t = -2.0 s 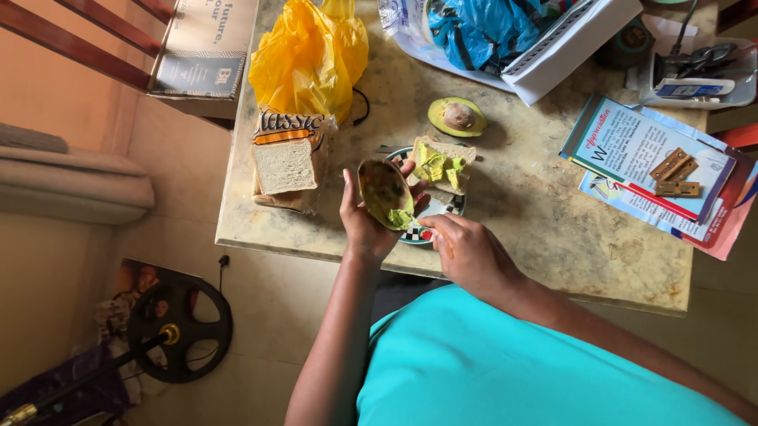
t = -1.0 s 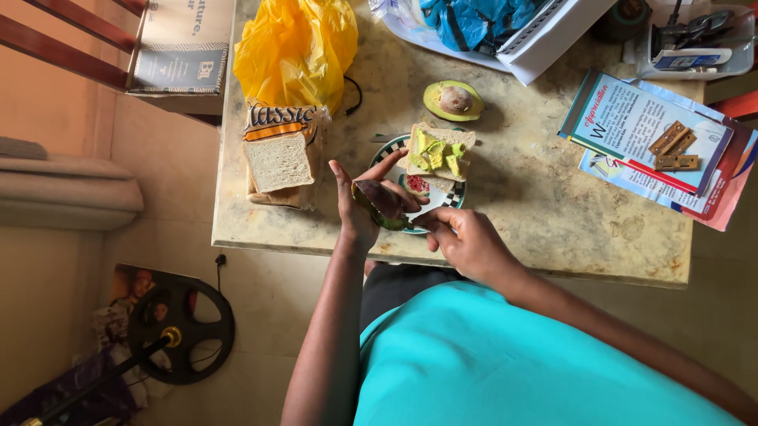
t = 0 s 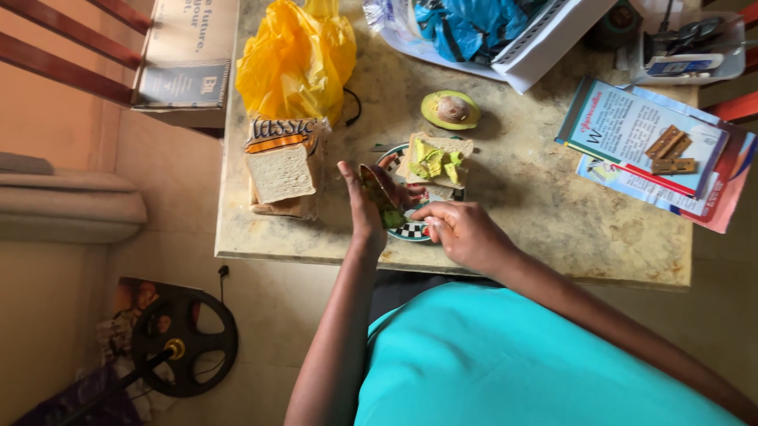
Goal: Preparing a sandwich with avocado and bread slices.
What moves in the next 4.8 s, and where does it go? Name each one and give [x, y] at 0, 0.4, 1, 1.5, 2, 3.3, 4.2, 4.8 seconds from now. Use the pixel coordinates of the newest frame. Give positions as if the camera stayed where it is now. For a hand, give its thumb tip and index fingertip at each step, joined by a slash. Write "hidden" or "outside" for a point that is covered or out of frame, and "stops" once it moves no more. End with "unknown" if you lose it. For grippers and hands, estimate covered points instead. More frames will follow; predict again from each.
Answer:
scooped avocado half: [381, 196] [369, 193] [386, 182] [393, 198] [405, 202] [404, 204] [403, 206] [396, 205]
metal spoon: [413, 219] [408, 219] [427, 194] [433, 184] [432, 186] [428, 187] [433, 191] [425, 186]
left hand: [338, 168]/[394, 156] [323, 174]/[387, 159] [346, 171]/[397, 162] [373, 175]/[390, 155] [387, 176]/[408, 164] [387, 178]/[410, 172] [389, 180]/[414, 175] [385, 182]/[407, 171]
right hand: [432, 221]/[417, 218] [433, 224]/[417, 219] [454, 202]/[439, 197] [450, 195]/[438, 183] [445, 194]/[434, 181] [444, 194]/[433, 183] [452, 198]/[442, 187] [449, 196]/[434, 189]

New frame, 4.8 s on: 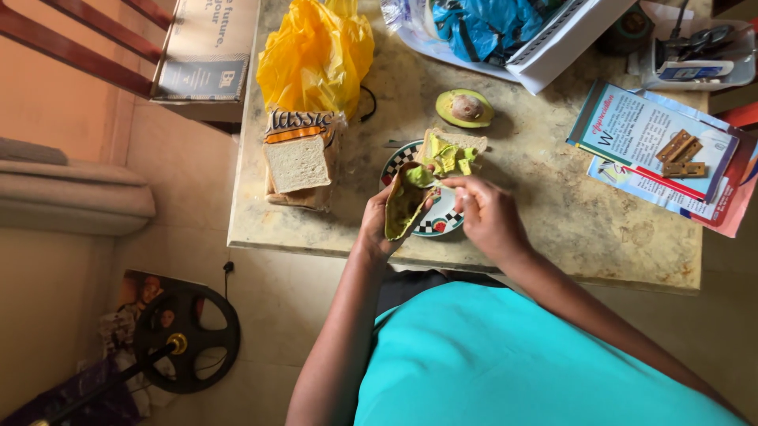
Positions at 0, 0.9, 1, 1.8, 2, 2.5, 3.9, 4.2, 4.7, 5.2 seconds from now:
scooped avocado half: [405, 201] [415, 212] [414, 212] [419, 212] [419, 208] [418, 204] [406, 183] [405, 182] [399, 190] [391, 204]
metal spoon: [436, 182] [428, 211] [425, 221] [423, 228] [424, 233] [424, 231] [433, 223] [450, 204] [445, 200] [470, 197]
left hand: [396, 178]/[417, 169] [403, 186]/[429, 189] [403, 186]/[429, 189] [406, 179]/[437, 193] [401, 172]/[447, 188] [389, 164]/[445, 183] [371, 155]/[416, 159] [369, 158]/[412, 161] [364, 166]/[407, 168] [357, 182]/[393, 184]
right hand: [460, 193]/[445, 186] [453, 212]/[439, 206] [446, 220]/[431, 214] [442, 227]/[431, 219] [440, 229]/[427, 227] [442, 225]/[425, 229] [455, 221]/[439, 218] [471, 206]/[458, 201] [468, 207]/[454, 200] [494, 206]/[478, 200]

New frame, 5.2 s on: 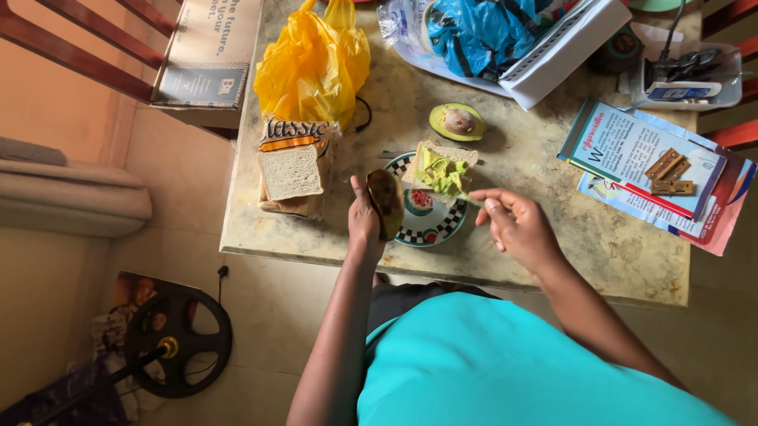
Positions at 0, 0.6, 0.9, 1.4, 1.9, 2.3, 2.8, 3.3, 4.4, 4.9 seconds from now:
scooped avocado half: [386, 202] [416, 214] hidden hidden hidden [419, 221] stops
metal spoon: [464, 196] [488, 166] [482, 165] [488, 165] [491, 167] [497, 158] [490, 159] [480, 159] [466, 176] [452, 192]
bread slice topped with avocado: [441, 169] [441, 169] [462, 177] [469, 174] [461, 178] [460, 175] [461, 179] [453, 182] [421, 186] [414, 189]
left hand: [354, 180]/[389, 183] [401, 195]/[392, 188] [427, 207]/[410, 168] [448, 199]/[427, 161] [443, 202]/[422, 163] [442, 202]/[419, 159] [426, 176]/[433, 167] [419, 176]/[428, 165] [375, 171]/[417, 161] [369, 172]/[405, 160]
right hand: [487, 205]/[471, 199] [503, 182]/[495, 165] [513, 190]/[498, 173] [514, 191]/[497, 172] [521, 186]/[508, 169] [498, 185]/[501, 165] [499, 181]/[496, 165] [490, 178]/[485, 162] [490, 199]/[481, 174] [486, 217]/[470, 195]

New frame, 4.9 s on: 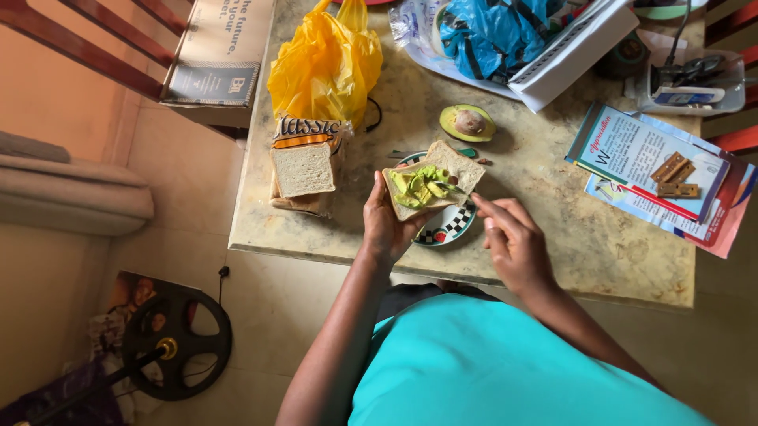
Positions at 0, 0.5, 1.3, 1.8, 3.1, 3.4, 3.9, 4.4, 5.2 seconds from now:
metal spoon: [456, 194] [452, 195] [469, 209] [499, 206] [456, 206] [458, 215] hidden hidden hidden
bread slice topped with avocado: [419, 189] [420, 191] [424, 195] [416, 191] [376, 218] [374, 221] [353, 226] [326, 242] [358, 210]
plain white bread slice: [303, 169] [303, 169] [303, 169] [303, 169] [303, 169] [303, 169] [303, 169] [305, 178] [349, 191]
left hand: [374, 172]/[410, 162] [376, 174]/[414, 160] [382, 175]/[422, 165] [373, 173]/[413, 160] [330, 210]/[364, 190] [328, 213]/[362, 193] [294, 215]/[349, 195] [257, 233]/[322, 221] [313, 179]/[372, 177]
right hand: [489, 219]/[474, 197] [486, 226]/[465, 197] [501, 231]/[485, 209] [517, 226]/[504, 207] [484, 228]/[481, 212] [479, 235]/[475, 221] [436, 211]/[442, 196] [298, 167]/[287, 146] [372, 205]/[348, 186]

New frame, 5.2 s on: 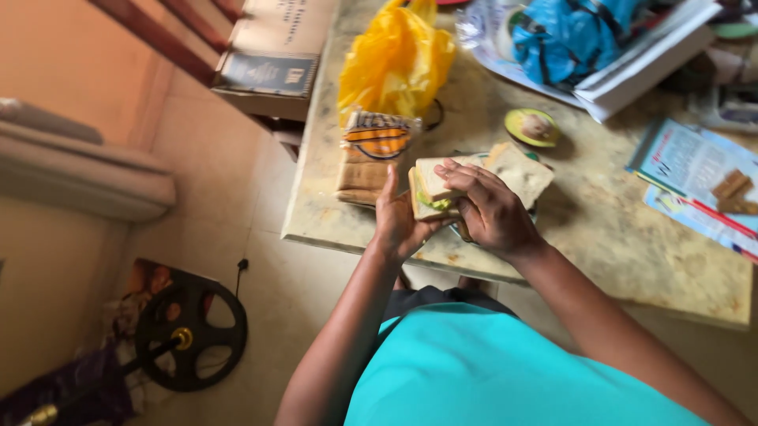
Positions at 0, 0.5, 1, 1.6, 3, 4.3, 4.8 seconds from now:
bread slice topped with avocado: [429, 201] [477, 188] hidden hidden hidden hidden hidden
plain white bread slice: [441, 180] [505, 182] [524, 180] [544, 182] [524, 175] [519, 173] [526, 175]
left hand: [387, 167]/[444, 169] [463, 156]/[503, 158] [511, 159]/[537, 154] [545, 157]/[560, 157] [545, 138]/[517, 143] [534, 152]/[533, 128] [500, 156]/[495, 134]
right hand: [461, 196]/[444, 174] [518, 173]/[517, 142] [537, 182]/[530, 139] [587, 137]/[567, 147] [568, 156]/[558, 166] [531, 174]/[550, 139] [558, 184]/[563, 168]

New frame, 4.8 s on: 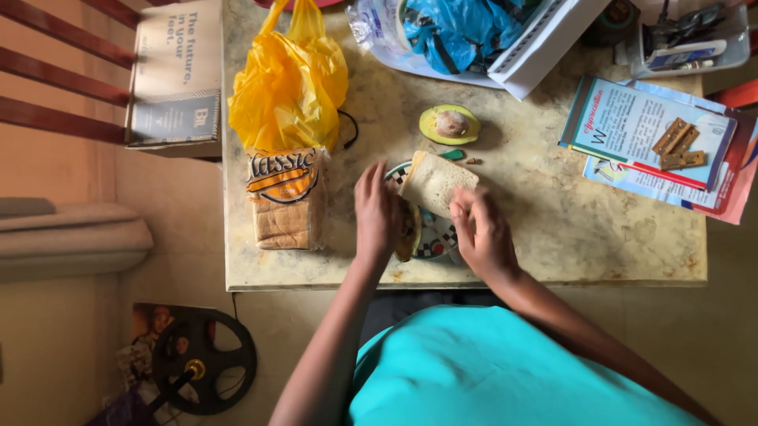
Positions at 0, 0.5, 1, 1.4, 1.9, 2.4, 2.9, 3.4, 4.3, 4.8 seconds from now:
scooped avocado half: [407, 231] [401, 229] [403, 228] [423, 232] [449, 231] [518, 241] [540, 216] [534, 222] stops
metal spoon: [455, 254] [447, 224] [453, 227] [442, 235] [444, 221] [504, 235] [521, 209] hidden hidden hidden
left hand: [393, 185]/[383, 162] [385, 222]/[383, 213] [380, 225]/[380, 215] [403, 237]/[399, 225] [420, 220]/[407, 203] [496, 224]/[480, 214] [520, 217]/[497, 200] [475, 234]/[472, 234] [426, 181]/[404, 165] [426, 185]/[409, 170]
right hand: [453, 207]/[457, 186] [438, 245]/[448, 236] [458, 251]/[462, 244] [452, 251]/[453, 243] [468, 244]/[469, 233] [534, 254]/[525, 231] [553, 216]/[545, 199] [480, 171]/[477, 163] [460, 182]/[469, 169] [460, 181]/[468, 170]

